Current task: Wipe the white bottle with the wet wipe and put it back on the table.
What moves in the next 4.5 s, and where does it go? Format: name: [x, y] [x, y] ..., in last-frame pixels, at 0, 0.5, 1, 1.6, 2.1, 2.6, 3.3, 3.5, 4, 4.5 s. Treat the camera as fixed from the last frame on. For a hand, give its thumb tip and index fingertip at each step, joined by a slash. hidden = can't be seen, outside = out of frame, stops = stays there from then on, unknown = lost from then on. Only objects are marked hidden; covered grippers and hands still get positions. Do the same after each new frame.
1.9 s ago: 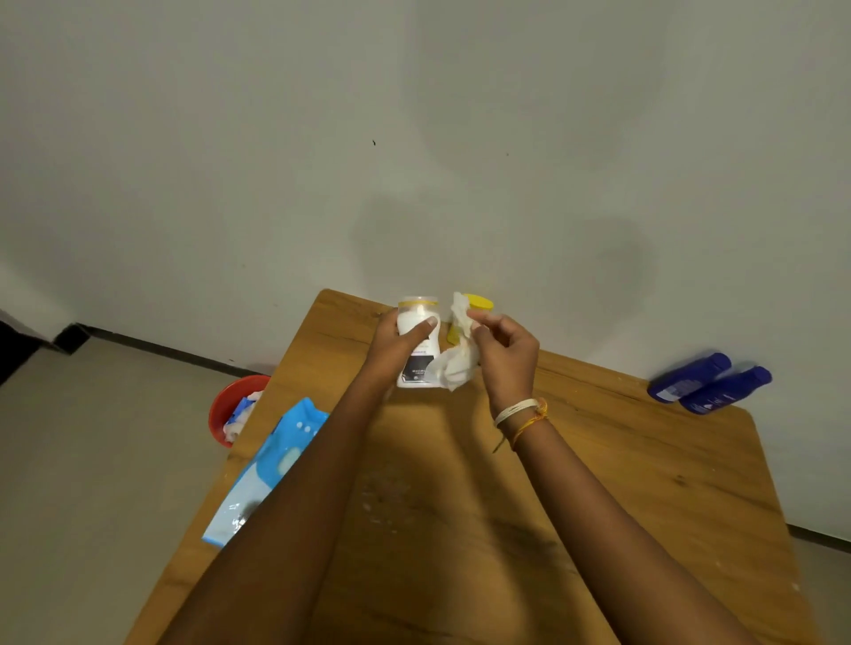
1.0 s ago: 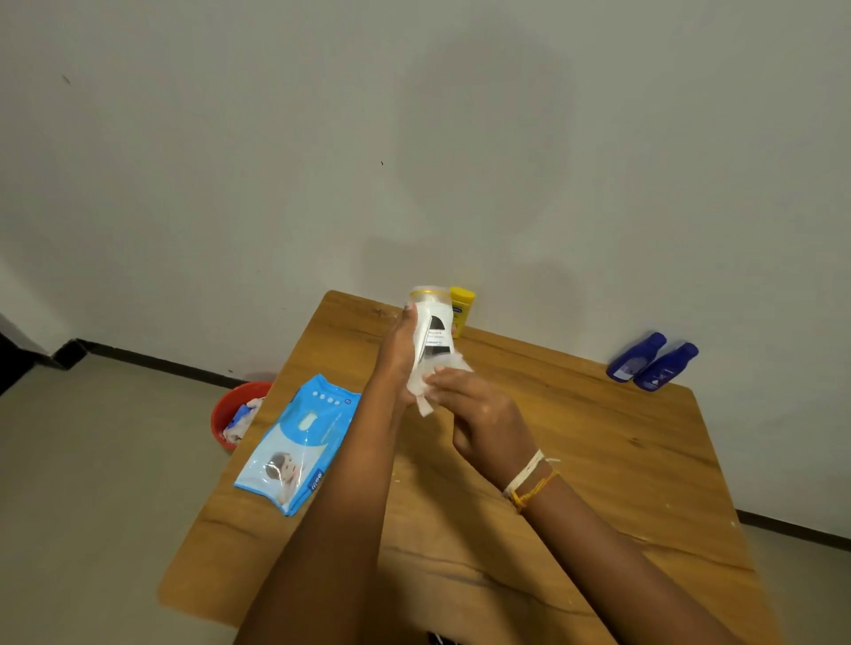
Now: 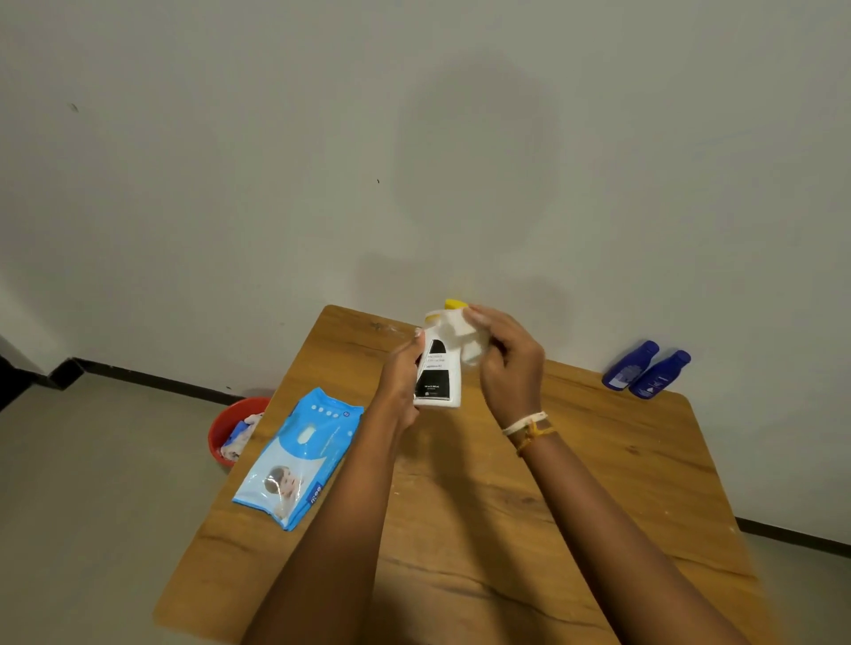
white bottle: [437, 364] [431, 359] [432, 370] [442, 378] [451, 378] [438, 375] [448, 379] [448, 391] [454, 392] [460, 390]
white wet wipe: [464, 335] [453, 393] [456, 366] [456, 341] [461, 326] [470, 380] [491, 357] [454, 353] [472, 363] [475, 367]
left hand: [426, 332]/[446, 345] [420, 336]/[431, 337] [426, 322]/[458, 340] [432, 338]/[467, 341] [432, 338]/[463, 340] [416, 341]/[447, 347] [469, 365]/[464, 351] [465, 381]/[467, 361] [476, 385]/[477, 371] [482, 383]/[481, 368]
right hand: [494, 346]/[469, 312] [491, 401]/[460, 383] [463, 404]/[440, 364] [461, 384]/[445, 351] [483, 365]/[464, 332] [504, 395]/[479, 371] [517, 364]/[498, 335] [484, 369]/[455, 334] [485, 363]/[475, 345] [487, 357]/[477, 341]

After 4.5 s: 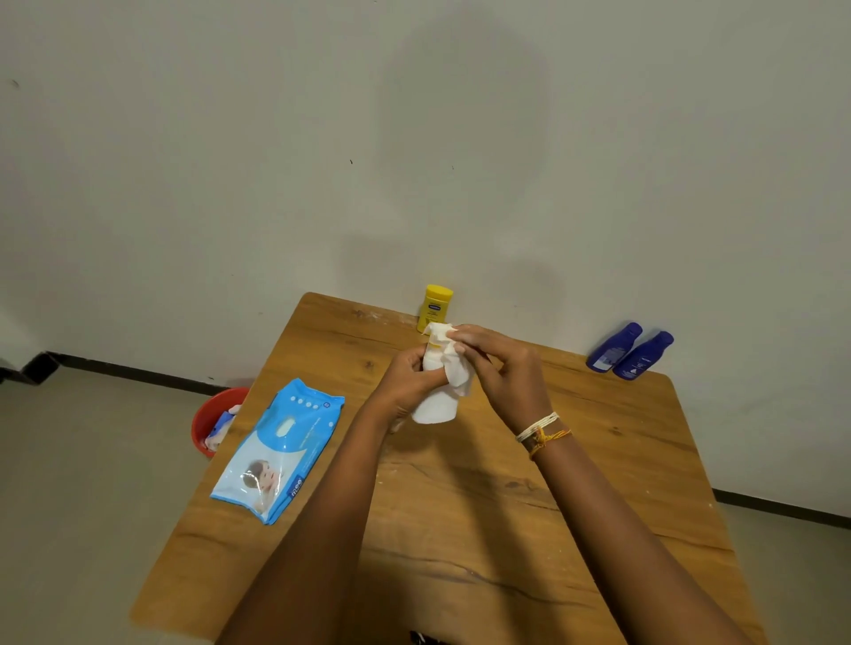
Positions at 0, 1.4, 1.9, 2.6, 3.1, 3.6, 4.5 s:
white bottle: [437, 380] [406, 364] [410, 358] [415, 352] [405, 318] [398, 302] [395, 305]
white wet wipe: [452, 356] [443, 399] [404, 369] [442, 383] [431, 347] [408, 318] [407, 361]
left hand: [460, 372]/[458, 358] [378, 318]/[422, 333] unknown
right hand: [464, 346]/[454, 330] [460, 390]/[447, 363] [421, 396]/[406, 372] [436, 360]/[432, 360] [408, 326]/[417, 318] [403, 307]/[410, 302] [414, 353]/[409, 346]

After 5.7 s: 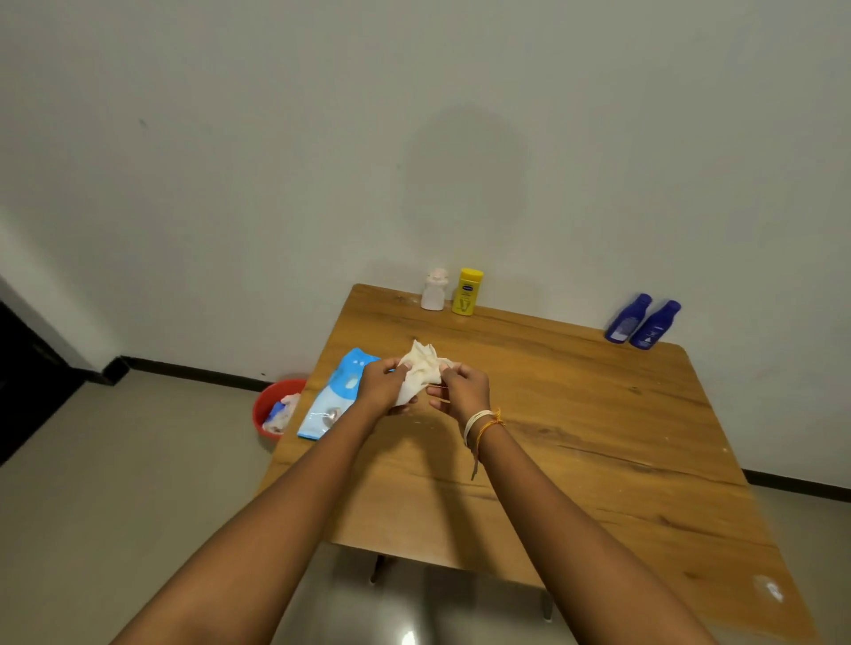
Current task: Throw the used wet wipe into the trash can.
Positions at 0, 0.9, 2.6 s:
white wet wipe: [420, 370] [239, 367] [251, 371]
left hand: [406, 361]/[409, 362] [232, 367]/[230, 370] [232, 374]/[241, 374]
right hand: [444, 368]/[437, 369] [246, 359]/[250, 362] [257, 374]/[263, 379]

